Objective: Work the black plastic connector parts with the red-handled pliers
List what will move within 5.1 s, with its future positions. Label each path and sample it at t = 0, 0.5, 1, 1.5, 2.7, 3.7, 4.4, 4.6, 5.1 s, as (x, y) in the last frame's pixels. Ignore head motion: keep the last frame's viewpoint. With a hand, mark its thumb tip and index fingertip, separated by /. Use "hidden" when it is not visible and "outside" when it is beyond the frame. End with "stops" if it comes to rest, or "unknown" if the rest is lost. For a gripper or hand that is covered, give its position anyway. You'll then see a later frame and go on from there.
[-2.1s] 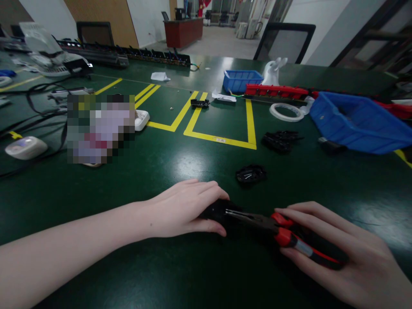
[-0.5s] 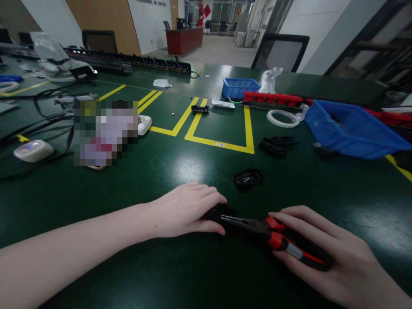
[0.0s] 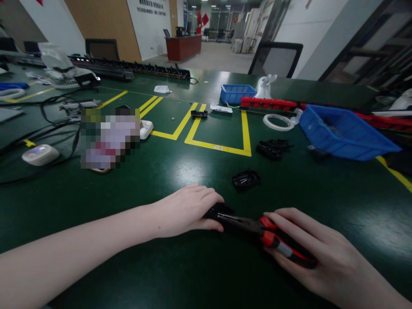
red-handled needle-nose pliers: (264, 230) (263, 226) (275, 219) (270, 226) (268, 227) (268, 228) (265, 228) stops
black plastic connector part: (217, 213) (216, 212) (219, 211) (220, 207) (219, 222) (219, 221) (219, 222) (219, 222) (221, 218)
left hand: (224, 231)/(223, 208) (223, 231)/(223, 207) (226, 229)/(225, 206) (225, 221)/(221, 206) (227, 247)/(224, 214) (229, 247)/(224, 214) (230, 247)/(224, 215) (229, 247)/(223, 215) (232, 245)/(223, 212)
right hand: (274, 241)/(262, 216) (272, 238)/(264, 212) (280, 228)/(273, 199) (282, 223)/(268, 208) (281, 222)/(266, 213) (281, 221)/(263, 211) (276, 220)/(262, 214) (275, 222)/(261, 215) (258, 227)/(262, 219)

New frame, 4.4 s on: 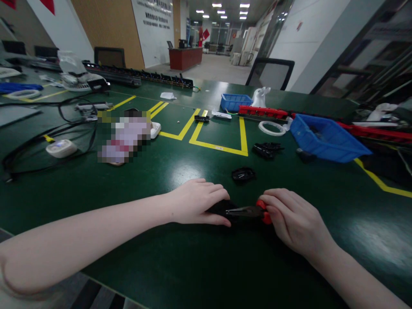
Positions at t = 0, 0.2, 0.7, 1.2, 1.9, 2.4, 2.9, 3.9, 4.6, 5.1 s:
right hand: (269, 204)/(258, 202) (268, 205)/(257, 203) (254, 212)/(258, 206) (264, 211)/(257, 210) (265, 211)/(256, 204) (263, 211)/(257, 207) (262, 211)/(256, 210) (262, 213)/(259, 215) (261, 211)/(259, 213) (264, 210)/(262, 213)

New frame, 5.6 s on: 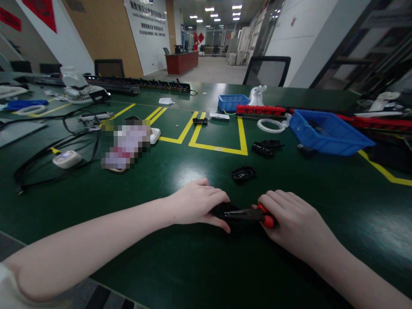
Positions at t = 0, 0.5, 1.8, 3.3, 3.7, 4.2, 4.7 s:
red-handled needle-nose pliers: (259, 215) (259, 214) (272, 214) (263, 209) stops
left hand: (233, 234)/(225, 205) (230, 236)/(225, 206) (232, 228)/(223, 204) (230, 218)/(233, 201) (227, 218)/(230, 199) stops
right hand: (265, 210)/(262, 212) (266, 211)/(262, 212) (278, 209)/(273, 210) (267, 210)/(265, 210) (272, 210)/(267, 210) stops

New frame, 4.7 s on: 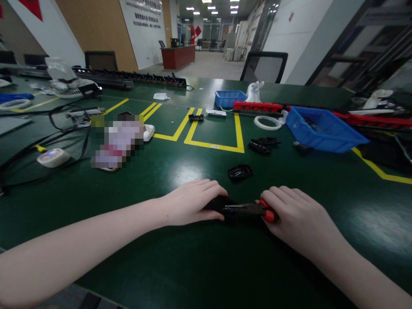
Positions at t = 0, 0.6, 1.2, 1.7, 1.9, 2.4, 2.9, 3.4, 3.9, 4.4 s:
right hand: (269, 207)/(264, 206) (272, 208)/(267, 207) (270, 207)/(266, 208) (271, 209)/(266, 209) (268, 209)/(263, 208) (266, 209)/(259, 209) (266, 210)/(259, 206) (256, 211)/(257, 201) (265, 202)/(261, 206) (262, 201)/(260, 207)

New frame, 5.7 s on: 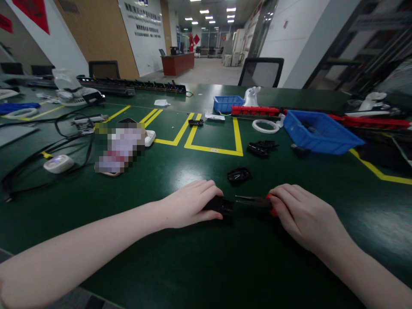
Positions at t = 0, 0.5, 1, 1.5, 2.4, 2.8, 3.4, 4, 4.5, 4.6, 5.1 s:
red-handled needle-nose pliers: (268, 203) (267, 203) (273, 204) (272, 203) (264, 211) (270, 210) (261, 218) (260, 220) (264, 219) (264, 218) (261, 217)
left hand: (222, 217)/(223, 200) (220, 219)/(218, 201) (220, 229)/(209, 205) (220, 223)/(206, 208) (224, 222)/(218, 191) (227, 223)/(222, 204) (227, 228)/(220, 205) (227, 227)/(217, 207) (230, 231)/(214, 207) (232, 231)/(213, 207) (229, 227)/(215, 204)
right hand: (270, 197)/(268, 200) (266, 206)/(268, 188) (288, 223)/(284, 191) (285, 219)/(283, 197) (274, 220)/(273, 194) (276, 220)/(270, 195) (270, 227)/(264, 201) (269, 230)/(261, 204) (270, 228)/(266, 206) (271, 228)/(267, 206) (269, 226)/(264, 204)

